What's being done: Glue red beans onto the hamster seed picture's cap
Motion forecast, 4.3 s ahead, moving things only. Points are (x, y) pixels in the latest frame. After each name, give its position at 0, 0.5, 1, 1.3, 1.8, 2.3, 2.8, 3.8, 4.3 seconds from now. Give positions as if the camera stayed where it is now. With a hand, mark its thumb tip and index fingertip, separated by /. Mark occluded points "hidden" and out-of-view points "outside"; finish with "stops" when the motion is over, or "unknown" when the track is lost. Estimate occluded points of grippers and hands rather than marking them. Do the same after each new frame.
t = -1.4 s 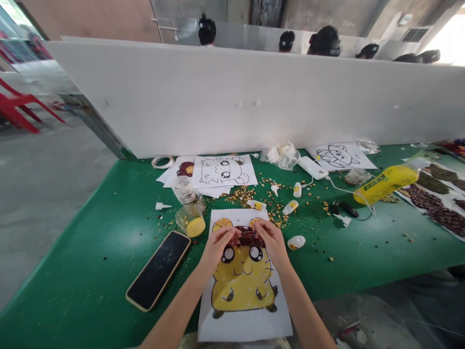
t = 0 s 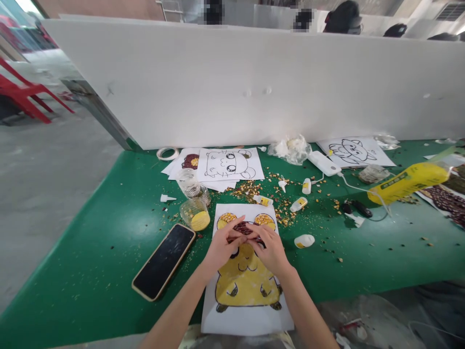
right hand: (251, 238)/(244, 224) (252, 236)/(251, 222) (259, 231)/(264, 213) (262, 229)/(266, 211) (264, 227)/(267, 212) (261, 229)/(260, 217) (250, 237)/(251, 223) (249, 242)/(244, 226) (251, 236)/(246, 227)

